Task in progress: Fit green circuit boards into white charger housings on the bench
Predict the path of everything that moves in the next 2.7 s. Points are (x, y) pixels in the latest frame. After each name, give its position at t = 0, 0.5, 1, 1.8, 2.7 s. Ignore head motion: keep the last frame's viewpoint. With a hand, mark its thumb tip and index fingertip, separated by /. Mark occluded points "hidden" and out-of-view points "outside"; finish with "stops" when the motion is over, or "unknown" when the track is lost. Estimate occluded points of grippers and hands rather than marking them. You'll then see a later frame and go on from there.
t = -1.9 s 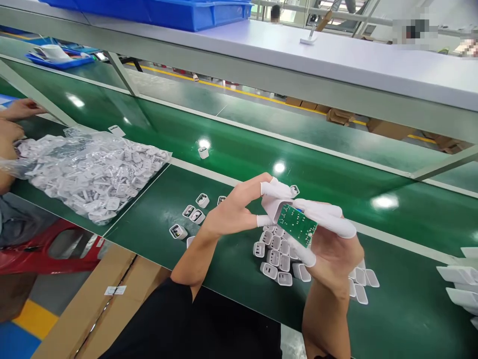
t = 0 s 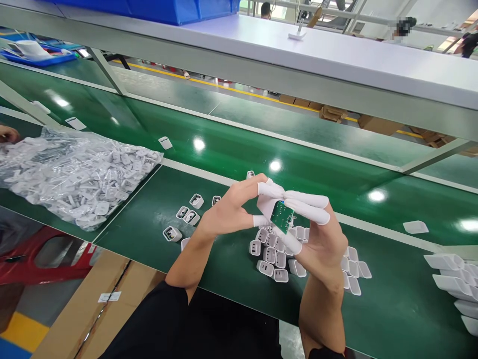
white charger housing: (269, 206) (259, 209) (207, 278) (219, 256) (224, 242)
green circuit board: (282, 216) (265, 203) hidden hidden hidden
left hand: (271, 217)/(285, 200) (276, 230)/(266, 198) (223, 314)/(208, 241) (218, 289)/(212, 252) (220, 255)/(219, 236)
right hand: (277, 226)/(287, 204) (270, 231)/(276, 204) (222, 283)/(201, 272) (215, 252)/(225, 248) (219, 235)/(221, 233)

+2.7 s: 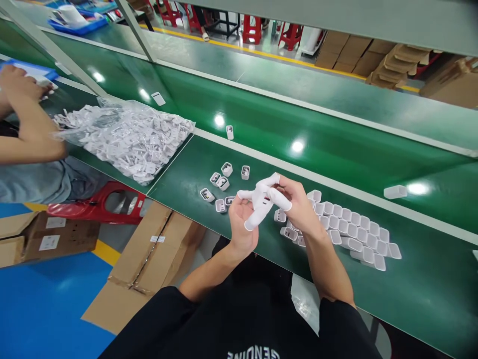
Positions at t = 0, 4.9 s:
right hand: (260, 191)/(258, 192) (391, 160)/(384, 161)

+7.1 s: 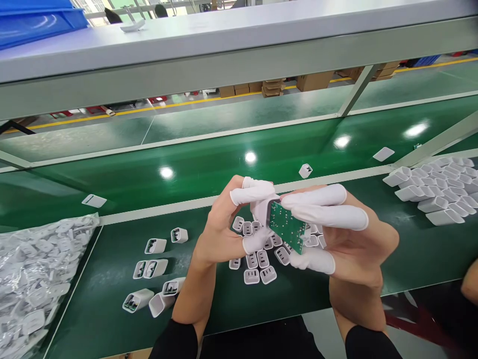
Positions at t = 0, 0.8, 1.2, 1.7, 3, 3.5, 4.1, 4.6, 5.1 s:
white charger housing: (266, 211) (267, 212) (267, 215) (264, 204) outside outside outside outside outside
green circuit board: (287, 226) (284, 227) (280, 225) (266, 196) hidden hidden hidden hidden hidden
left hand: (272, 230)/(276, 192) (271, 229)/(275, 194) (274, 232)/(278, 195) (272, 224)/(251, 178) unknown
right hand: (292, 255)/(303, 210) (288, 255)/(298, 211) (282, 245)/(289, 208) (267, 227)/(270, 192) outside outside outside outside (276, 353)/(275, 338)

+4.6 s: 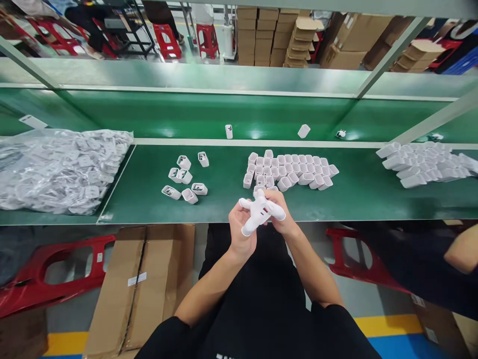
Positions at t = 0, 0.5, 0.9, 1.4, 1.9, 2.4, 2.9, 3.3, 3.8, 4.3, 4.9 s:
white charger housing: (260, 210) (266, 211) (241, 136) (201, 120) (170, 108) stops
white charger housing: (304, 131) (304, 131) (304, 131) (304, 131) (304, 131) (238, 89) (204, 69) (227, 73) (269, 106) (274, 123) (276, 124)
green circuit board: (341, 134) (341, 134) (341, 134) (341, 134) (341, 134) (341, 134) (341, 134) (252, 116) (314, 98) (312, 120) (293, 142)
left hand: (258, 217)/(254, 209) (282, 225)/(265, 213) (255, 147)/(245, 144) (238, 130)/(233, 125) (261, 132)/(255, 123) (263, 120)/(252, 117) (229, 68)/(227, 72) (220, 62)/(226, 65) (260, 105)/(269, 90) (294, 119)/(273, 99) (290, 125)/(283, 95)
right hand: (260, 203)/(261, 213) (279, 206)/(273, 217) (287, 199)/(289, 206) (286, 198)/(288, 207) (285, 196)/(289, 208) (292, 195)/(293, 208) (288, 132)/(292, 127) (281, 131)/(283, 128) (343, 71)/(306, 113) (313, 103)/(312, 76) (290, 127)/(308, 82)

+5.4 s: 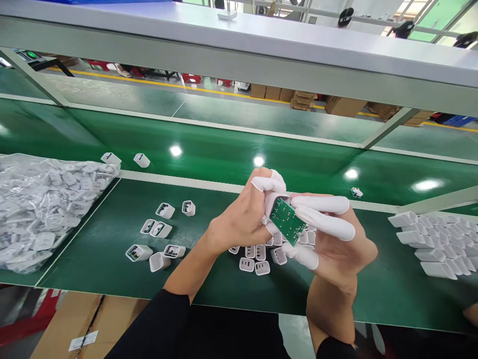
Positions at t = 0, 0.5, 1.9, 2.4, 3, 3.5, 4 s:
white charger housing: (273, 208) (278, 208) (252, 329) outside (172, 355) (183, 338) (171, 266)
left hand: (288, 221)/(281, 197) (292, 224)/(287, 199) (259, 309)/(256, 240) outside (187, 348)/(191, 309) (183, 340)/(195, 299) (202, 252)/(186, 232)
right hand: (284, 245)/(305, 214) (281, 240)/(307, 209) (264, 280)/(287, 269) outside (193, 319)/(198, 300) (197, 303)/(202, 294) (218, 314)/(215, 291)

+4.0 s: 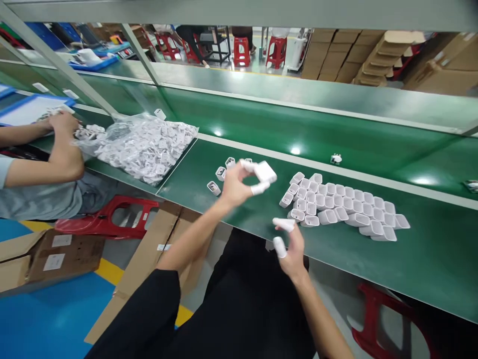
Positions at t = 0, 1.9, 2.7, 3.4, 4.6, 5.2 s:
white charger housing: (264, 174) (194, 119) stops
white charger housing: (297, 178) (297, 178) (297, 178) (296, 178) (295, 171) (295, 189)
green circuit board: (336, 159) (336, 159) (278, 142) (337, 165) (331, 182) (314, 194)
left hand: (269, 185)/(256, 171) (259, 209)/(262, 211) (269, 203)/(263, 216) (290, 182)/(299, 176) (290, 167)/(295, 168) (294, 177)/(299, 182)
right hand: (277, 233)/(273, 220) (282, 137)/(290, 141) (274, 149)/(276, 143) (340, 160)/(334, 150) (323, 186)/(335, 166) (303, 199)/(323, 175)

